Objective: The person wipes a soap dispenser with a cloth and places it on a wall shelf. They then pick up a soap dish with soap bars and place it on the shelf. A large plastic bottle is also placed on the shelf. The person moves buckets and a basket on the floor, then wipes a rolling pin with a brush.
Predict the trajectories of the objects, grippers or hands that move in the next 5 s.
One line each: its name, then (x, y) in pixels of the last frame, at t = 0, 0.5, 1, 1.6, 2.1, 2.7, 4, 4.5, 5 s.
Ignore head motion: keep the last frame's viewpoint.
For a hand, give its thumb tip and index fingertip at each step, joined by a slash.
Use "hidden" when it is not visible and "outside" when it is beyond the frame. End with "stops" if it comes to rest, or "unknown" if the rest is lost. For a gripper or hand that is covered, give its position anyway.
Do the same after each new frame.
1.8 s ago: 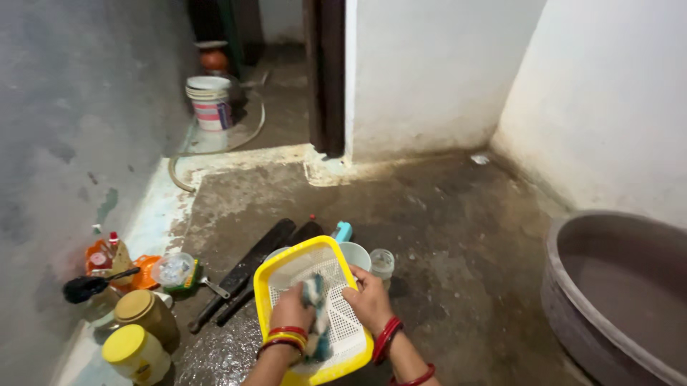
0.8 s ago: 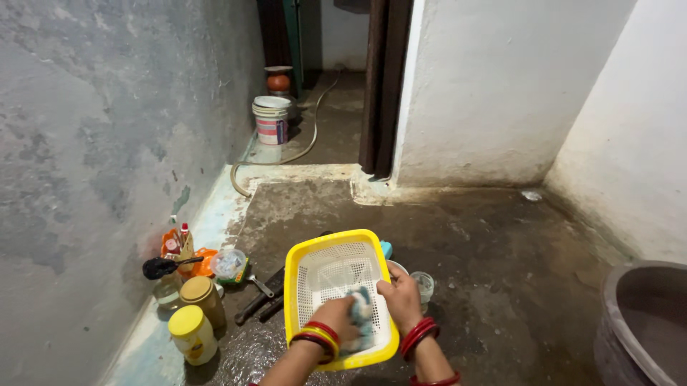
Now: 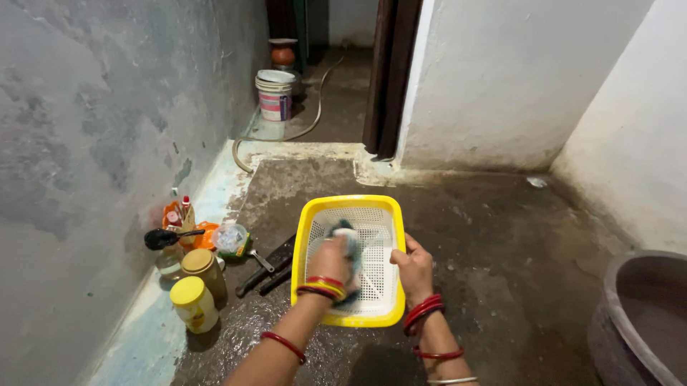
yellow-rimmed white plastic basket: (349, 259) (345, 261) (366, 247) (369, 279) (379, 270) (390, 250) (153, 368) (166, 363) (166, 363)
blue and white striped cloth: (346, 255) (348, 242) (386, 281) (338, 206) (350, 217) (317, 253) (271, 341) (277, 332) (312, 308)
left hand: (351, 260)/(356, 245) (349, 258)/(338, 244) (406, 307)/(386, 284) (331, 187)/(338, 195) (348, 212)/(326, 214) (323, 250)/(321, 252) (261, 341)/(271, 344) (268, 340)/(280, 342) (314, 304)/(321, 309)
right hand: (394, 255)/(391, 233) (389, 252)/(391, 227) (409, 242)/(410, 229) (403, 238)/(397, 254) (416, 235)/(409, 255) (454, 248)/(427, 245) (177, 372)/(174, 375) (215, 354)/(203, 337) (324, 321)/(322, 320)

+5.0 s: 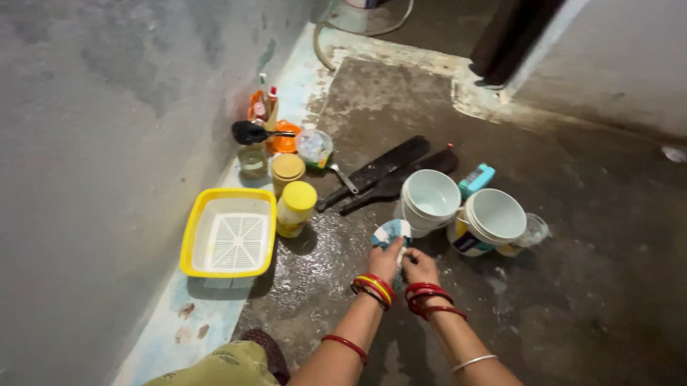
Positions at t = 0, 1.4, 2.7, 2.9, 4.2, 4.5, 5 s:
blue and white striped cloth: (392, 238) (458, 237) (475, 254) (446, 249) (363, 234) stops
small white bucket with yellow label: (488, 222) (518, 205) (506, 240) (521, 250) (566, 263) stops
small white bucket: (428, 200) (428, 200) (428, 200) (428, 200) (497, 213) (503, 198) (486, 197)
turquoise scrub brush: (477, 179) (477, 179) (477, 179) (477, 179) (477, 179) (477, 179) (463, 171)
dark wooden paddle: (400, 179) (400, 179) (400, 179) (400, 179) (400, 179) (400, 179) (429, 149)
left hand: (398, 236)/(402, 242) (446, 242)/(438, 250) (467, 257)/(456, 264) (438, 252)/(427, 255) (461, 248)/(455, 243) (416, 218)/(404, 210) (384, 214)/(366, 192)
right hand: (401, 254)/(399, 252) (490, 251)/(490, 243) (525, 260)/(530, 240) (545, 256)/(546, 241) (500, 257)/(494, 250) (486, 226)/(485, 215) (445, 181)/(468, 168)

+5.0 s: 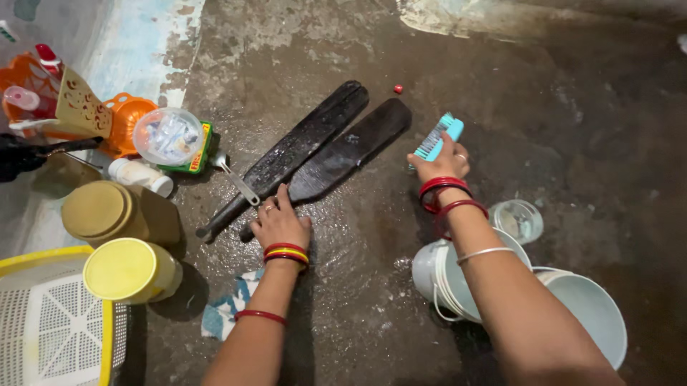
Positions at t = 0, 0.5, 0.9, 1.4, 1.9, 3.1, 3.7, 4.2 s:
turquoise scrub brush: (438, 139) (435, 134) (398, 140) (315, 277) (345, 215) (316, 303) (331, 248) (324, 210)
dark wooden paddle: (338, 159) (354, 165) (353, 175) (339, 220) (340, 244) (351, 231) (328, 231) (315, 239)
left hand: (308, 219)/(278, 185) (326, 239)/(309, 219) (331, 244)/(318, 224) (300, 297)/(295, 288) (300, 303)/(302, 304) (317, 310)/(305, 303) (299, 277)/(317, 304) (288, 290)/(305, 316)
right hand: (409, 157)/(447, 131) (418, 152)/(448, 138) (391, 163)/(419, 132) (332, 307)/(311, 285) (350, 250)/(342, 224) (333, 333)/(320, 301) (342, 276)/(343, 244) (334, 239)/(330, 206)

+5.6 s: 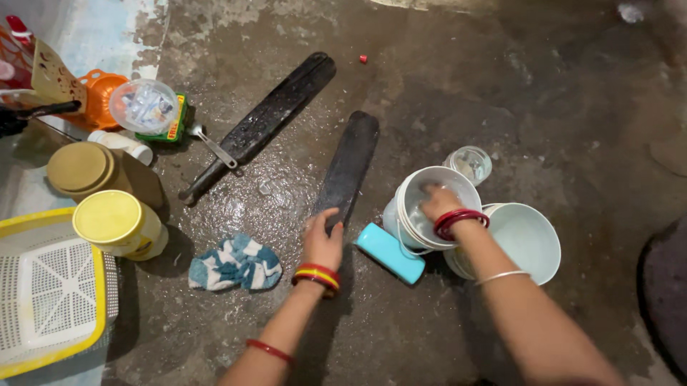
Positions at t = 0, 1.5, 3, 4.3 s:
small white bucket: (432, 210) (421, 201) (439, 237) (439, 237)
dark wooden paddle: (341, 184) (330, 132) (380, 99) (373, 112)
left hand: (337, 227)/(333, 214) (293, 148)/(301, 138) (431, 35)/(404, 31) (388, 62)/(380, 62)
right hand: (420, 208)/(423, 205) (385, 231)/(396, 215) (431, 171)/(425, 180) (399, 20)/outside

